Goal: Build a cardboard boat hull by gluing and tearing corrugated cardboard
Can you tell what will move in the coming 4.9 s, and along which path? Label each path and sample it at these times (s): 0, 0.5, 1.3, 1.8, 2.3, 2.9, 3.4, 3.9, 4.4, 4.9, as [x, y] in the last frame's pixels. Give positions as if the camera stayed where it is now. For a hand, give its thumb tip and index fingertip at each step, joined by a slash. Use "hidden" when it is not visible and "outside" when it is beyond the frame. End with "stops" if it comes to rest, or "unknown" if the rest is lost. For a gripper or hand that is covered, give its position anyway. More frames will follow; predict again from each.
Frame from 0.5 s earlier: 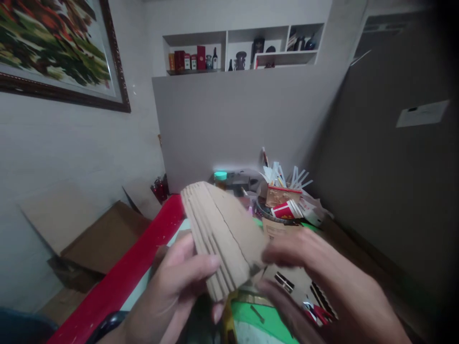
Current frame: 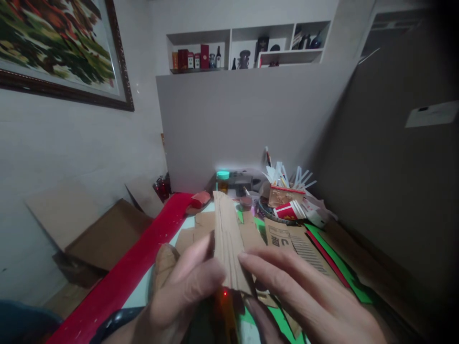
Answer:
brown corrugated cardboard piece: [229, 241] [235, 247] [243, 240] [240, 242] [240, 245] [259, 277] [260, 310] [262, 309] [259, 309] [256, 312]
left hand: [228, 253]/[236, 247] [239, 252]/[251, 251] [251, 271]/[250, 278] [250, 272]/[245, 260] [252, 281]/[250, 259] [234, 247]/[252, 244] [245, 257]/[262, 239] [244, 270]/[266, 246] [246, 269]/[267, 258] [248, 258]/[231, 281]

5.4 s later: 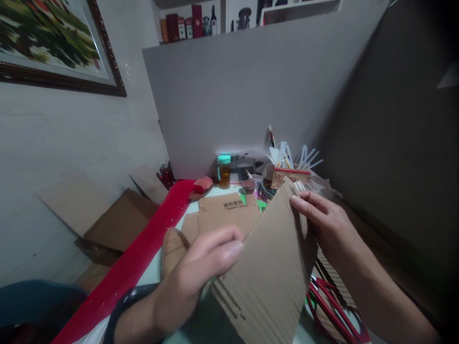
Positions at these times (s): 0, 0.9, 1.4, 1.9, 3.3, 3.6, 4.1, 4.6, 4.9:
brown corrugated cardboard piece: [269, 268] [282, 259] [269, 261] [243, 229] [242, 230] [241, 227] [242, 223] [247, 226] [249, 227]
left hand: [244, 236]/[244, 270] [240, 248]/[240, 273] [233, 238]/[231, 261] [239, 241]/[242, 261] [239, 253]/[248, 273] [238, 254]/[247, 277] [237, 254]/[245, 278] [245, 254]/[251, 276] [242, 254]/[246, 278]
right hand: [288, 199]/[292, 208] [294, 193]/[297, 207] [293, 196]/[300, 192] unknown

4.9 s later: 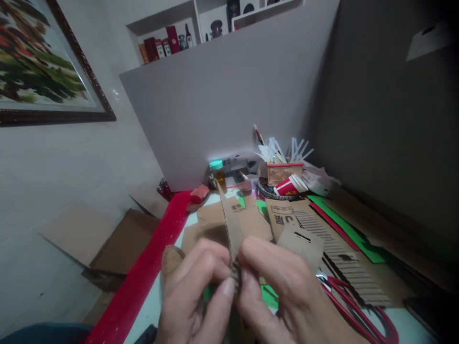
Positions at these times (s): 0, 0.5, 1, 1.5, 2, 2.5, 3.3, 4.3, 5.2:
brown corrugated cardboard piece: [232, 239] [232, 237] [233, 241] [231, 243] [238, 239] [243, 236] [243, 234] [244, 238] [244, 246]
left hand: [227, 273]/[232, 300] [225, 273]/[232, 301] [226, 273]/[233, 300] [225, 278]/[233, 306] [217, 276]/[227, 305] [219, 272]/[230, 301] [215, 266]/[220, 294] [209, 258]/[210, 291] [201, 255]/[206, 289]
right hand: [251, 271]/[255, 294] [240, 269]/[239, 288] [240, 272]/[238, 286] [244, 268]/[248, 292] [245, 266]/[242, 284] [246, 253]/[250, 270] [242, 252]/[240, 277] [233, 283]/[213, 271] unknown

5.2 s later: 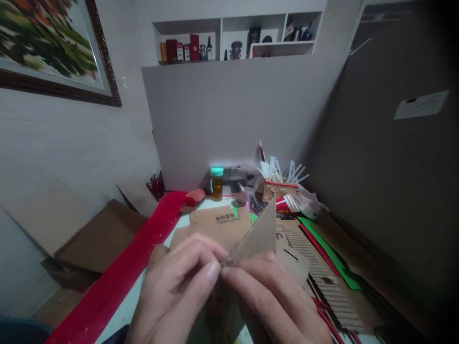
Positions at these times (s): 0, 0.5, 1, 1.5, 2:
brown corrugated cardboard piece: [255, 252] [254, 248] [244, 266] [246, 281] [240, 289]
left hand: [215, 255]/[215, 289] [221, 258]/[225, 287] [223, 258]/[221, 289] [223, 262]/[226, 294] [218, 258]/[222, 289]

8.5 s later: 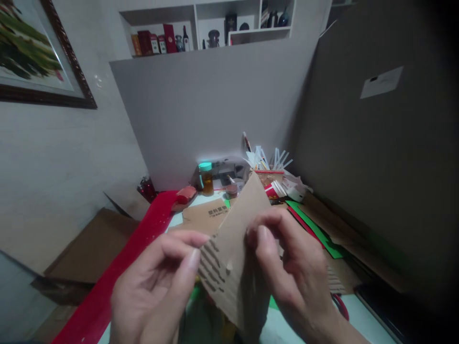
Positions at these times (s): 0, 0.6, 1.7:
brown corrugated cardboard piece: [242, 253] [234, 235] [266, 246]
left hand: [194, 247]/[203, 264] [172, 234]/[180, 255] [218, 256]/[215, 273]
right hand: [259, 230]/[254, 243] [266, 191]/[268, 188] [280, 189]/[289, 173]

